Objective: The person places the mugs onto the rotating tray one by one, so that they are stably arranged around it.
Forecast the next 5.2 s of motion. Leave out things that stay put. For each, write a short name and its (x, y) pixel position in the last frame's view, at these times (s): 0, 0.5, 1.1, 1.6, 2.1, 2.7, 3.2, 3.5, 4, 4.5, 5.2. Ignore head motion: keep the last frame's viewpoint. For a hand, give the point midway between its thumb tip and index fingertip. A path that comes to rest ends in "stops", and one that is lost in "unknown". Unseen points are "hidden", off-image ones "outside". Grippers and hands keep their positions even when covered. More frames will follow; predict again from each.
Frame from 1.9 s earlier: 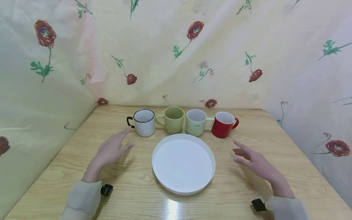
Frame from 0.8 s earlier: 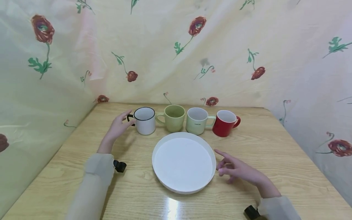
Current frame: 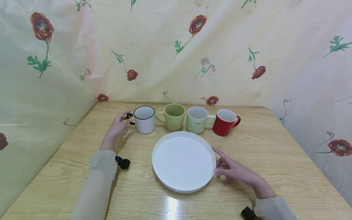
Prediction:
white mug with black rim and handle: (145, 120) (145, 120) (145, 120) (144, 120) (144, 120) (144, 121) (144, 121) (144, 121) (144, 116) (147, 117) (164, 125)
left hand: (137, 114) (135, 114) (134, 115) (135, 115) (135, 116) (136, 117) (135, 118) (135, 117) (135, 112) (137, 112) (151, 118)

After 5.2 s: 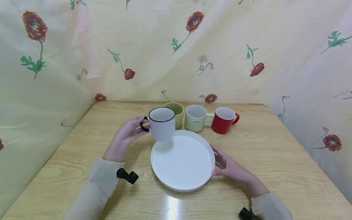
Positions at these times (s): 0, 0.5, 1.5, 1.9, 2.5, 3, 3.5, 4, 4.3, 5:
white mug with black rim and handle: (162, 124) (168, 127) (177, 135) (178, 135) (178, 137) (178, 138) (178, 137) (178, 137) (179, 137) (184, 137)
left hand: (150, 117) (157, 121) (167, 127) (169, 127) (169, 132) (170, 132) (170, 131) (170, 131) (171, 130) (170, 125)

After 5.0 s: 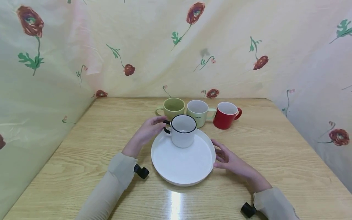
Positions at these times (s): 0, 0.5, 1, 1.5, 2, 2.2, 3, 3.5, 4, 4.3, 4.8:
olive green mug: (174, 109) (174, 109) (174, 109) (174, 109) (174, 109) (174, 109) (172, 112) (171, 112) (169, 114) stops
left hand: (172, 121) (167, 117) (163, 109) (162, 107) (164, 110) (165, 112) (165, 113) (164, 115) (161, 115) stops

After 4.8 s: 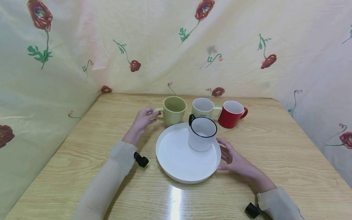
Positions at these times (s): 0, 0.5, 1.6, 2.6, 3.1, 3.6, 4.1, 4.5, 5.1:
olive green mug: (174, 111) (174, 108) (181, 117) (181, 123) (184, 125) stops
left hand: (164, 112) (164, 109) (169, 116) (169, 123) (171, 125) (172, 126) (172, 126) (173, 126) (173, 123)

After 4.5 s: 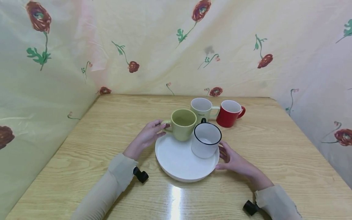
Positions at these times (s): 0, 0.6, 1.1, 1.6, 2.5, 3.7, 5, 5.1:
olive green mug: (183, 125) (184, 125) (169, 141) stops
left hand: (172, 125) (172, 123) (169, 123) (169, 125) (169, 126) (168, 132) (164, 138) (164, 138)
right hand: (220, 152) (220, 152) (220, 151) (220, 151) (221, 151) (223, 146) (245, 119) (250, 115)

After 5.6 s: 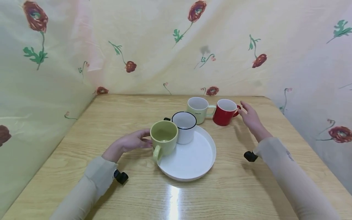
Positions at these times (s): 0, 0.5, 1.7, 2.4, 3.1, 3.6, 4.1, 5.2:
red mug with white interior: (225, 112) (225, 112) (233, 118) (223, 118) (206, 123) (202, 124) (197, 126) (193, 129)
right hand: (246, 105) (242, 108) (251, 120) (246, 122) (228, 126) (223, 127) (217, 129) (213, 132)

